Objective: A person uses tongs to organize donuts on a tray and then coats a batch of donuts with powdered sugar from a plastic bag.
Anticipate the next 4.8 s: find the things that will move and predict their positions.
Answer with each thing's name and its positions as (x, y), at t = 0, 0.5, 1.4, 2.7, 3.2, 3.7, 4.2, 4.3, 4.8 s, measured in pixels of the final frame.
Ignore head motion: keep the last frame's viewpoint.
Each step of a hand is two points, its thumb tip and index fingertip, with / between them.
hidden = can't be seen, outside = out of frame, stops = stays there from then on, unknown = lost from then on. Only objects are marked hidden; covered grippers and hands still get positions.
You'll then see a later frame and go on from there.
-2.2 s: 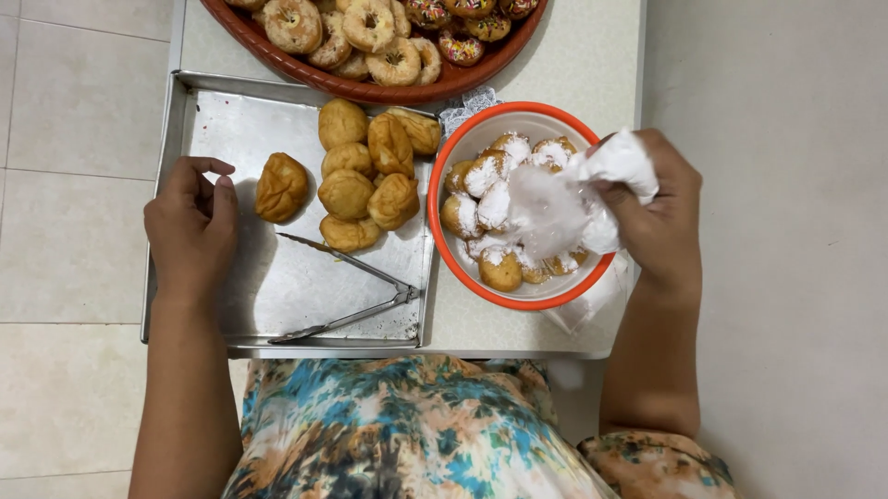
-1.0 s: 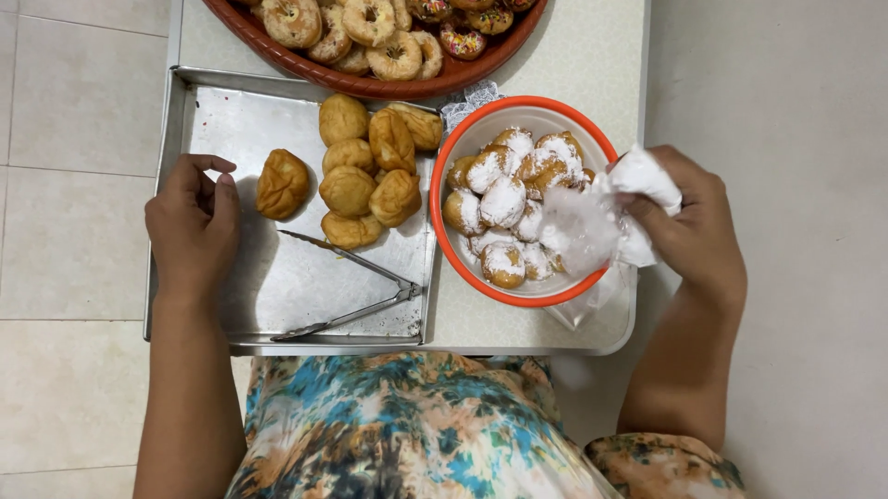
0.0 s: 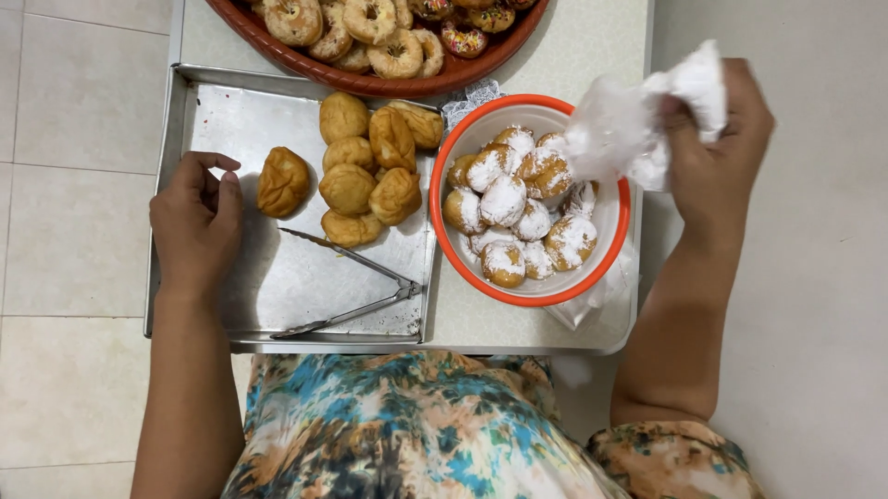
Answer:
plastic bag of powdered sugar: (644, 122) (632, 132) (551, 104) (513, 149) (553, 171) (609, 202) (668, 141) (658, 133) (640, 103)
right hand: (663, 87)/(681, 97) (656, 110)/(662, 105) (557, 64)/(576, 81) (519, 139)/(506, 111) (564, 165)/(550, 136) (621, 190)/(613, 167) (698, 103)/(714, 116) (679, 96)/(695, 108) (662, 76)/(663, 67)

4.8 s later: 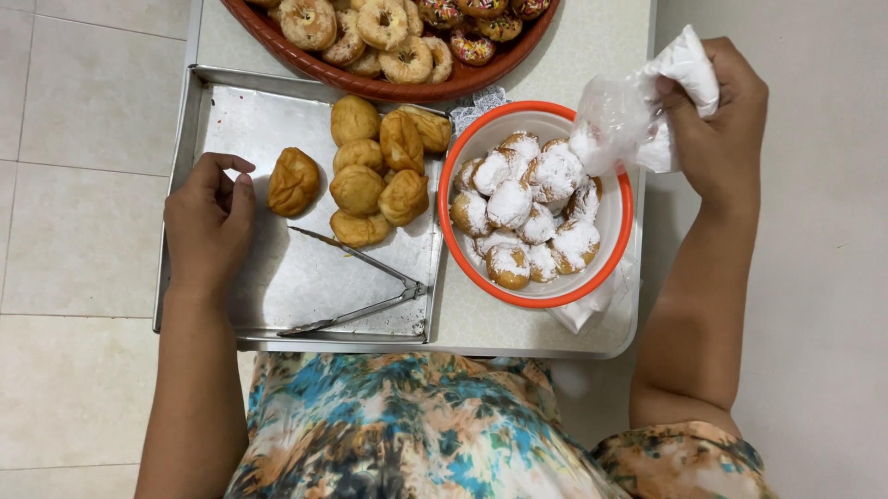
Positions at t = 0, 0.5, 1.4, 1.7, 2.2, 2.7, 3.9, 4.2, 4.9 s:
plastic bag of powdered sugar: (644, 111) (654, 139) (636, 154) (634, 159) (615, 164) (646, 168) (626, 161) (644, 164) (641, 165)
left hand: (241, 183)/(250, 177) (243, 184)/(253, 176) (243, 183)/(252, 177) (241, 184)/(250, 178) (242, 184)/(252, 179) (242, 185)/(252, 179) (245, 184)/(252, 179) (243, 184)/(253, 178) (444, 224)/(458, 222)
right hand: (665, 84)/(667, 76) (685, 126)/(683, 111) (685, 122)/(675, 129) (672, 136)/(716, 119) (598, 165)/(670, 122) (643, 158)/(683, 150) (589, 168)/(630, 141) (613, 159)/(654, 138) (701, 169)/(658, 123)

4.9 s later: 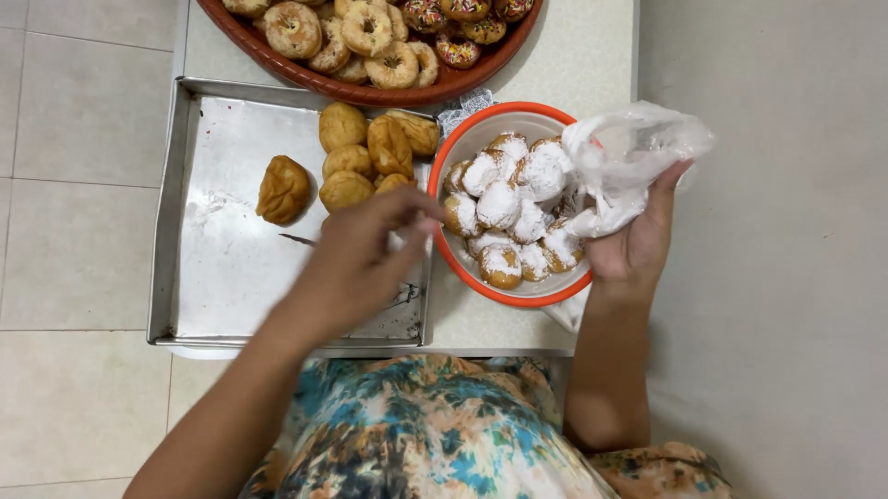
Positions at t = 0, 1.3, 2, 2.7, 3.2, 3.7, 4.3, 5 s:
plastic bag of powdered sugar: (627, 161) (600, 149) (602, 108) (612, 112) (634, 126) (714, 81) (602, 79) (599, 76)
left hand: (431, 225)/(446, 223) (565, 129)/(557, 109) (561, 89)/(560, 71) (552, 77)/(571, 71) (570, 88)/(590, 90) (516, 146)/(526, 117) (393, 232)/(391, 211) (353, 231)/(343, 235)
right hand: (686, 163)/(643, 119) (584, 167)/(613, 138) (606, 132)/(610, 90) (598, 137)/(635, 90) (614, 133)/(645, 104) (722, 91)/(762, 68) (600, 101)/(618, 78) (622, 237)/(632, 222)

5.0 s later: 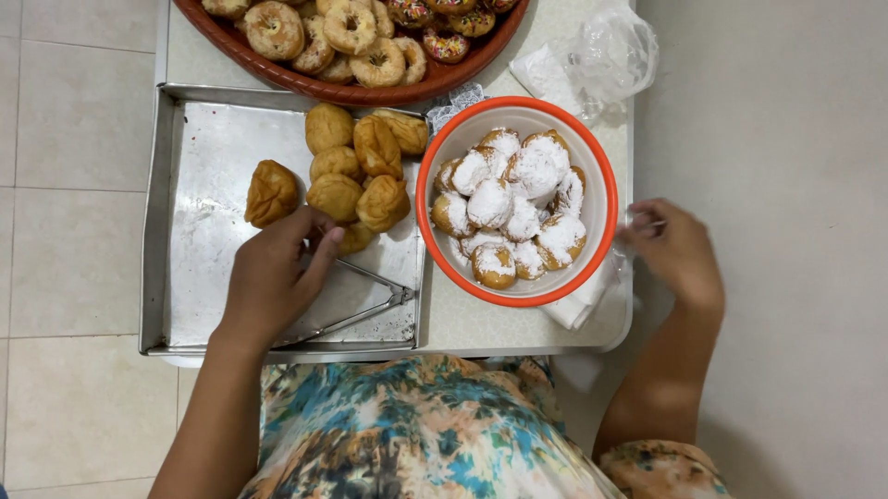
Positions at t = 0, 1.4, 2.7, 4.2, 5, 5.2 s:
metal tongs: (358, 294) (358, 294) (352, 297) (606, 165) (609, 187) (612, 203)
sugar-dusted round donut: (538, 165) (538, 165) (538, 165) (555, 151) (551, 178) (565, 197)
left hand: (340, 233)/(331, 238) (399, 237)/(403, 245) (78, 229)/(108, 225) (141, 183)/(167, 184) stops
right hand: (620, 230)/(631, 214) (660, 188)/(662, 186) (393, 312)/(355, 265) (630, 194)/(619, 152) (625, 209)/(625, 165) (646, 221)/(636, 180)

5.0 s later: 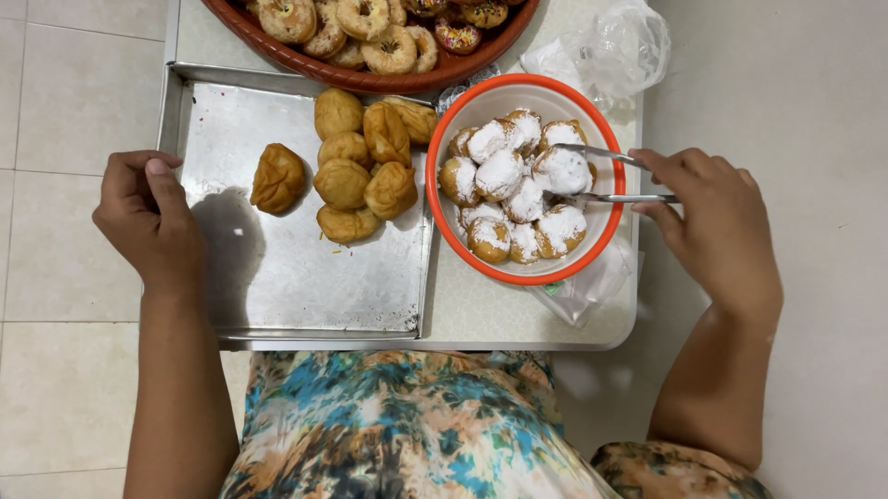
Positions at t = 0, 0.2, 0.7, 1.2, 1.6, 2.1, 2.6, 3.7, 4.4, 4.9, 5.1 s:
metal tongs: (622, 177) (625, 194) (608, 193) (590, 169) (650, 180) (593, 194) (632, 197) (604, 117) (552, 149) (535, 141) (536, 139)
sugar-dusted round donut: (562, 171) (575, 190) (564, 187) (547, 136) (540, 109) stops
sugar-dusted round donut: (499, 175) (499, 175) (499, 175) (499, 175) (499, 175) (499, 175) (499, 175) (499, 175) (498, 132) (469, 122) (470, 121)
right hand: (635, 203)/(636, 158) (656, 216)/(647, 174) (647, 219)/(629, 173) (600, 200)/(606, 169) (670, 214)/(675, 157) (630, 208)/(615, 183) (660, 205)/(652, 187) (623, 151)/(628, 88) (581, 183)/(580, 120) (560, 174)/(559, 113) (560, 170)/(561, 115)

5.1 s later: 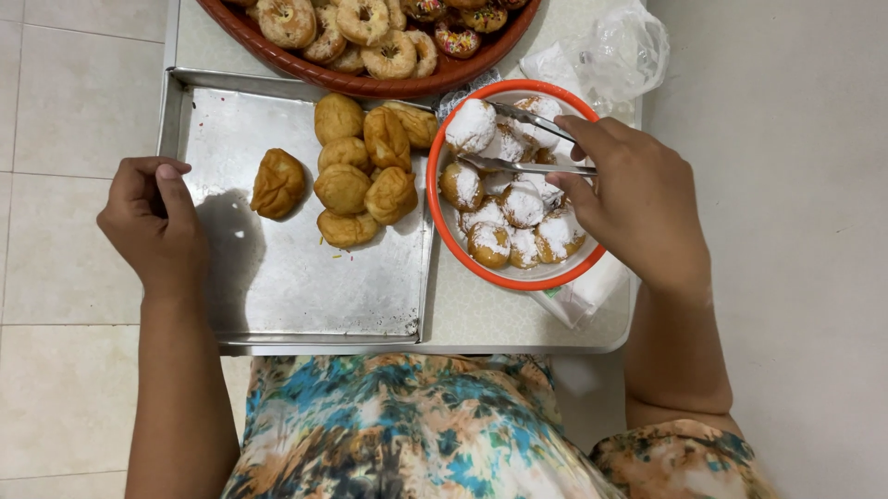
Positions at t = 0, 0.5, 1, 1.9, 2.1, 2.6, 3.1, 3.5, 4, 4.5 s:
metal tongs: (536, 144) (522, 164) (591, 206) (561, 113) (545, 112) (614, 216) (623, 220) (611, 186) (630, 223) (588, 235)
sugar-dusted round donut: (470, 126) (462, 148) stops
sugar-dusted round donut: (522, 204) (522, 204) (526, 201) (507, 116) stops
sugar-dusted round donut: (559, 236) (559, 236) (559, 236) (559, 236) (559, 236) (559, 236) (558, 233) (536, 184) (522, 186) (522, 186)
right hand: (559, 175)/(561, 121) (543, 191)/(538, 142) (611, 233)/(606, 183) (600, 139)/(585, 101) (582, 131)/(567, 86) (649, 239)/(623, 187) (653, 237)/(621, 194) (640, 208)/(622, 164) (654, 249)/(639, 196) (616, 241)/(596, 214)

